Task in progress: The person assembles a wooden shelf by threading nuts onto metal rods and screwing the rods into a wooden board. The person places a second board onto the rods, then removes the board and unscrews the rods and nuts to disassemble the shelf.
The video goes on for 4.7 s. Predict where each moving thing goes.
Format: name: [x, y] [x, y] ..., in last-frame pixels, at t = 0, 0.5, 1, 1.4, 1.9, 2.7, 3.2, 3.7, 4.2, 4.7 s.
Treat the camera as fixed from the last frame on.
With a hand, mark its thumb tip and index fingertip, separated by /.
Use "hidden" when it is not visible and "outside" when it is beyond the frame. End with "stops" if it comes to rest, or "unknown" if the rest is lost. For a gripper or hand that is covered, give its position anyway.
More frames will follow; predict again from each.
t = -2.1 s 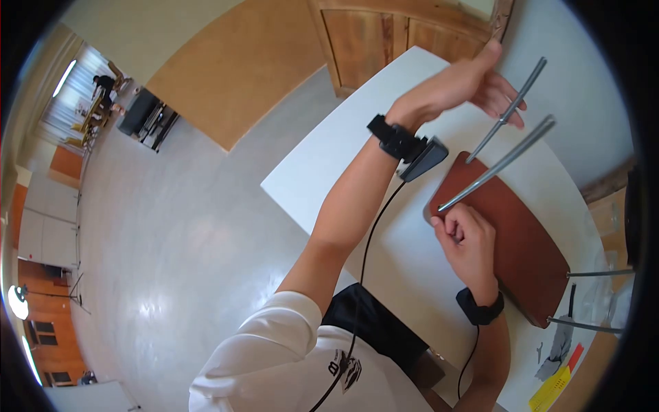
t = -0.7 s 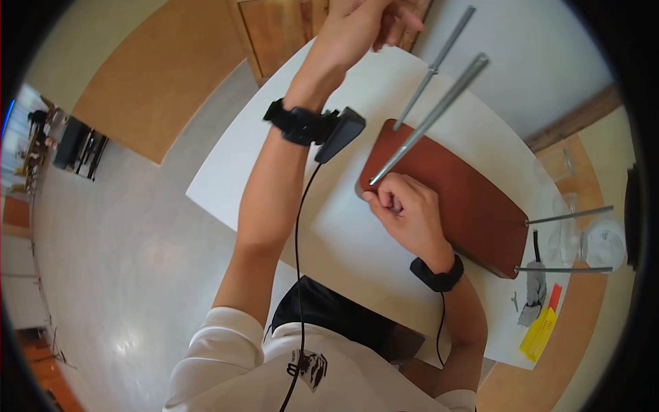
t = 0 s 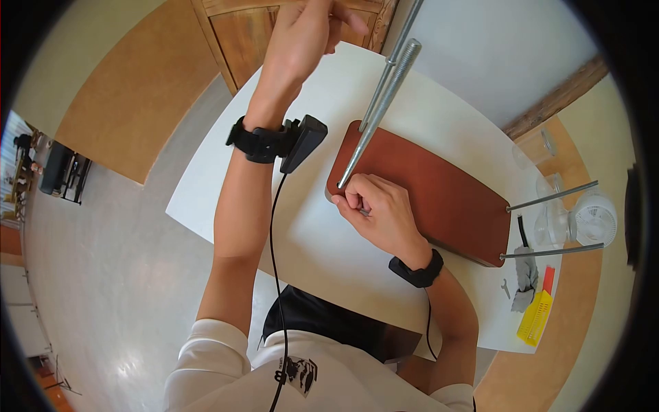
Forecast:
small silver flange nut: [390, 62] [383, 61] [389, 61] [385, 60] [376, 53] hidden hidden hidden hidden hidden
left hand: outside/[356, 34] outside/[387, 13] outside/[396, 51] [395, 9]/[400, 51] outside/[367, 40] [396, 62]/[382, 71] [381, 84]/[379, 74] [373, 86]/[371, 80] [375, 87]/[373, 80] [375, 80]/[372, 71]
right hand: [341, 197]/[361, 202] [337, 197]/[357, 202] [335, 197]/[359, 202] [336, 197]/[356, 203] [330, 199]/[351, 203] [336, 198]/[347, 201] [346, 203]/[351, 192] stops

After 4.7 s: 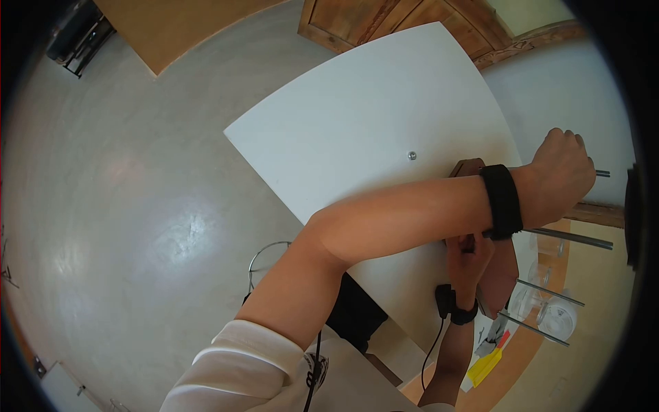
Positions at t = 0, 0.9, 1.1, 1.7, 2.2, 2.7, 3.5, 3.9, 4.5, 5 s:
small silver flange nut: hidden hidden hidden hidden [562, 162] [555, 137] [566, 167] [584, 192] stops
left hand: [555, 185]/[559, 180] [557, 188]/[557, 182] [555, 188]/[557, 179] [588, 174]/[568, 164] [588, 68]/[574, 100] [595, 109]/[573, 117] [605, 123]/[574, 139] unknown
right hand: [447, 230]/[457, 222] [451, 225]/[459, 235] [453, 224]/[461, 237] [450, 224]/[462, 239] [469, 233]/[480, 252] [475, 244]/[477, 254] [477, 240]/[486, 250] [477, 237]/[484, 246] [471, 239]/[490, 230] [466, 241]/[478, 229]

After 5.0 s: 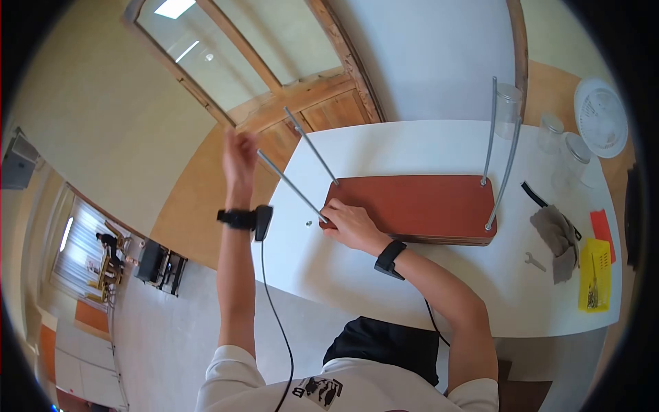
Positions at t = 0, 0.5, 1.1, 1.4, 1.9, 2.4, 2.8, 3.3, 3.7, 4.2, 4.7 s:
small silver flange nut: [301, 130] [299, 130] [295, 118] [295, 115] [294, 117] [294, 116] [292, 115] stops
left hand: [230, 125]/[276, 122] [249, 116]/[293, 122] [234, 114]/[269, 116] [223, 128]/[251, 136] [236, 109]/[278, 109] [234, 105]/[266, 108] [241, 103]/[280, 107] [236, 110]/[261, 117] [244, 107]/[268, 109] [234, 103]/[262, 105] [240, 102]/[277, 105]

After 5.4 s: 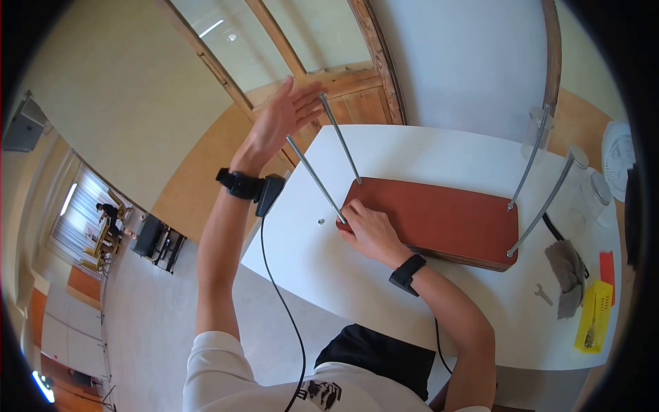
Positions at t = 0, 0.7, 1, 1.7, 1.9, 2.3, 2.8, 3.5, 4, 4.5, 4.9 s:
left hand: [282, 76]/[314, 85] [316, 102]/[324, 95] [324, 99]/[324, 96] [331, 94]/[317, 97] [324, 99]/[328, 98] [329, 92]/[316, 95] [325, 97]/[324, 95] [328, 88]/[311, 94] [334, 85]/[319, 85] [326, 93]/[322, 95] [332, 83]/[314, 81]

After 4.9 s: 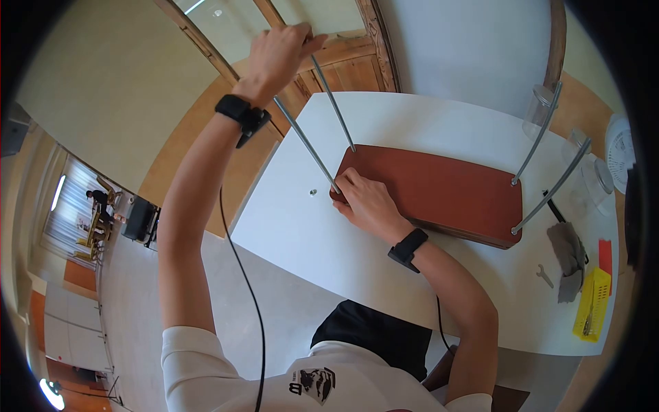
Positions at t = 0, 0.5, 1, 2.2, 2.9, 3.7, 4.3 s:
left hand: [325, 42]/[305, 42] [316, 165]/[318, 158] [329, 195]/[331, 174] [480, 247]/[500, 218] [476, 234]/[493, 211] stops
right hand: [339, 201]/[343, 188] [340, 203]/[344, 188] [340, 203]/[344, 186] [509, 232]/[523, 219] [564, 262]/[589, 243] [578, 272]/[603, 261] [548, 258]/[585, 243]

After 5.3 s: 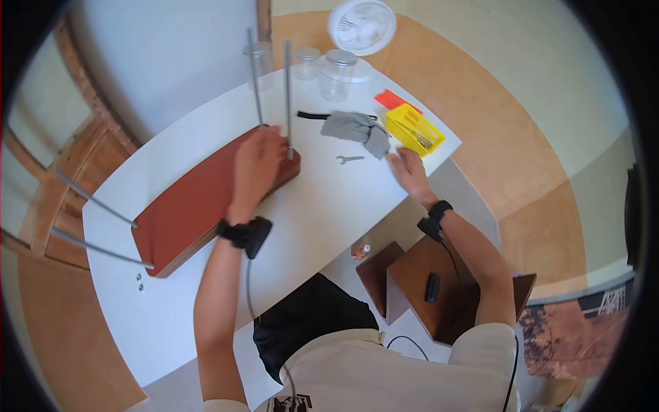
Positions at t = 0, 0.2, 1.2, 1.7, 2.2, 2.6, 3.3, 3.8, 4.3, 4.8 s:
small silver flange nut: [290, 150] [289, 146] [289, 145] [289, 144] [288, 143] [288, 142] [292, 140] [295, 134] [297, 133] [278, 142]
left hand: [279, 130]/[285, 134] [268, 128]/[272, 140] [246, 119]/[259, 137] [278, 132]/[287, 133] [287, 158]/[287, 146] [261, 124]/[271, 132] [258, 125]/[268, 130] [265, 109]/[273, 112] [260, 100]/[283, 117] [232, 125]/[233, 139]
right hand: [392, 156]/[400, 150] [395, 148]/[398, 148] [395, 147]/[395, 147] [371, 117]/[370, 121] [366, 129]/[362, 129] [366, 125]/[363, 129] [380, 105]/[370, 112] [326, 93]/[314, 101] [316, 101]/[306, 107] [310, 104]/[300, 109]

